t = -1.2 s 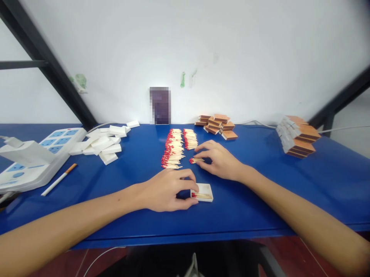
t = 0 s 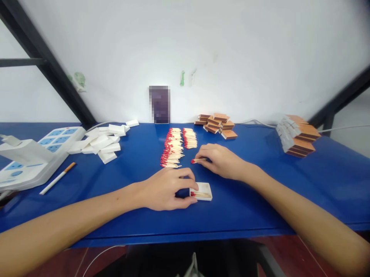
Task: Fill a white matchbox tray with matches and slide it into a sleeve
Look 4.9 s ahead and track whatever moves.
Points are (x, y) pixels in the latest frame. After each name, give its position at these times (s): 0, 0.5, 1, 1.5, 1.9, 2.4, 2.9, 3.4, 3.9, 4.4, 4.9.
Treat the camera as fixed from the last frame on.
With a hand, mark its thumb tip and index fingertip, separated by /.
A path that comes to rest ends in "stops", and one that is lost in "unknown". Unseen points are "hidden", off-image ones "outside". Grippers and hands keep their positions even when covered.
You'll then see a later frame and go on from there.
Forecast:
white matchbox tray: (201, 192) (199, 189) (198, 186) (194, 180) (193, 183) (197, 184) stops
small bunch of red-tipped matches: (198, 160) (199, 159) (200, 160) (200, 159) (194, 182) hidden hidden hidden hidden hidden hidden
single red-tipped match: hidden hidden hidden hidden hidden (198, 162) (198, 164) (199, 162) (198, 160) (196, 174) hidden
left hand: (196, 200)/(196, 193) (193, 196)/(205, 177) (193, 197)/(204, 176) (190, 188)/(186, 178) (192, 191)/(186, 179) (193, 194)/(197, 182) (192, 190)/(204, 184) (193, 192)/(198, 187) (190, 190)/(202, 185) (192, 190)/(188, 179) (193, 191)/(194, 186)
right hand: (197, 161)/(197, 163) (197, 160)/(195, 161) (199, 161)/(199, 164) (199, 162)/(199, 164) (194, 183)/(191, 187) (202, 160)/(202, 161) (203, 163)/(206, 167) (205, 162)/(207, 165) (203, 160)/(205, 163) (200, 173)/(202, 178) (201, 177)/(200, 176)

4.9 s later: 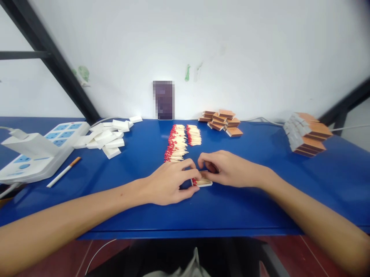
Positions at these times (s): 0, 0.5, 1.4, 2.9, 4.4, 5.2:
white matchbox tray: (202, 181) (202, 180) (203, 183) (205, 187) stops
right hand: (205, 175)/(205, 173) (205, 174)/(209, 177) (207, 177)/(208, 177) (203, 159)/(197, 154) (202, 154)/(197, 153) (199, 157)/(195, 155)

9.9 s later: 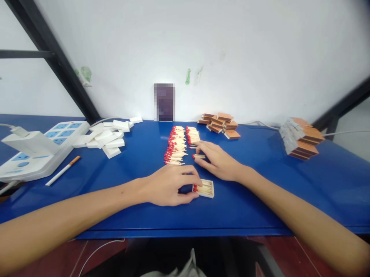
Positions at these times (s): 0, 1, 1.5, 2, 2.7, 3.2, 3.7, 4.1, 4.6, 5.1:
right hand: (196, 159)/(197, 157) (197, 160)/(194, 156) (197, 160)/(190, 150) (197, 160)/(190, 150) (197, 158)/(191, 154) (199, 156)/(194, 159) (201, 156)/(196, 159) (201, 159)/(194, 157) (202, 158)/(196, 158) (199, 158)/(198, 156)

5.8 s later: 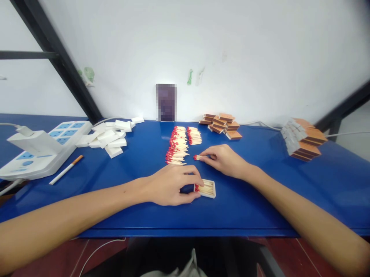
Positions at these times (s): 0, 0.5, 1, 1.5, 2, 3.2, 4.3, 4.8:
small bunch of red-tipped matches: (200, 158) (200, 158) (201, 158) (206, 161) (211, 164) (204, 163) (204, 164) (204, 159)
left hand: (199, 195)/(202, 189) (199, 195)/(203, 190) (199, 195)/(202, 190) (199, 195)/(203, 189) (199, 195)/(202, 189) (197, 191)/(204, 182) (197, 189)/(210, 181) (196, 187)/(209, 182)
right hand: (200, 158)/(197, 159) (199, 159)/(200, 159) (200, 159)/(202, 160) (205, 163)/(211, 164) (214, 169)/(216, 167) (205, 167)/(208, 169) (203, 168)/(204, 169) (203, 162)/(205, 166)

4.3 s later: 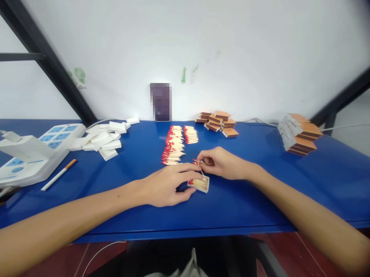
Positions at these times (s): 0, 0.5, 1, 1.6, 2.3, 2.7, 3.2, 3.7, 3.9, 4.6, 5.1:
small bunch of red-tipped matches: (200, 163) (200, 158) (200, 168) (200, 171) (199, 176) (198, 176) (197, 179) (198, 180) (198, 182) hidden hidden
single red-tipped match: hidden hidden hidden hidden hidden hidden hidden hidden (213, 181) (205, 173) (203, 175)
left hand: (193, 189)/(206, 181) (192, 188)/(206, 181) (192, 189)/(204, 193) (192, 190)/(204, 194) (193, 191)/(204, 194) (190, 189)/(199, 189) (191, 186)/(204, 172) (193, 188)/(193, 180) (194, 188)/(190, 183) (194, 188)/(194, 182) (195, 189)/(196, 177)
right hand: (199, 167)/(200, 169) (198, 161)/(202, 165) (198, 173)/(200, 178) (199, 178)/(201, 181) (201, 181)/(203, 184) (203, 181)/(203, 184) (198, 183)/(210, 183) (198, 187)/(201, 185) (199, 182)/(197, 179) (209, 178)/(213, 180) (205, 181)/(210, 182)

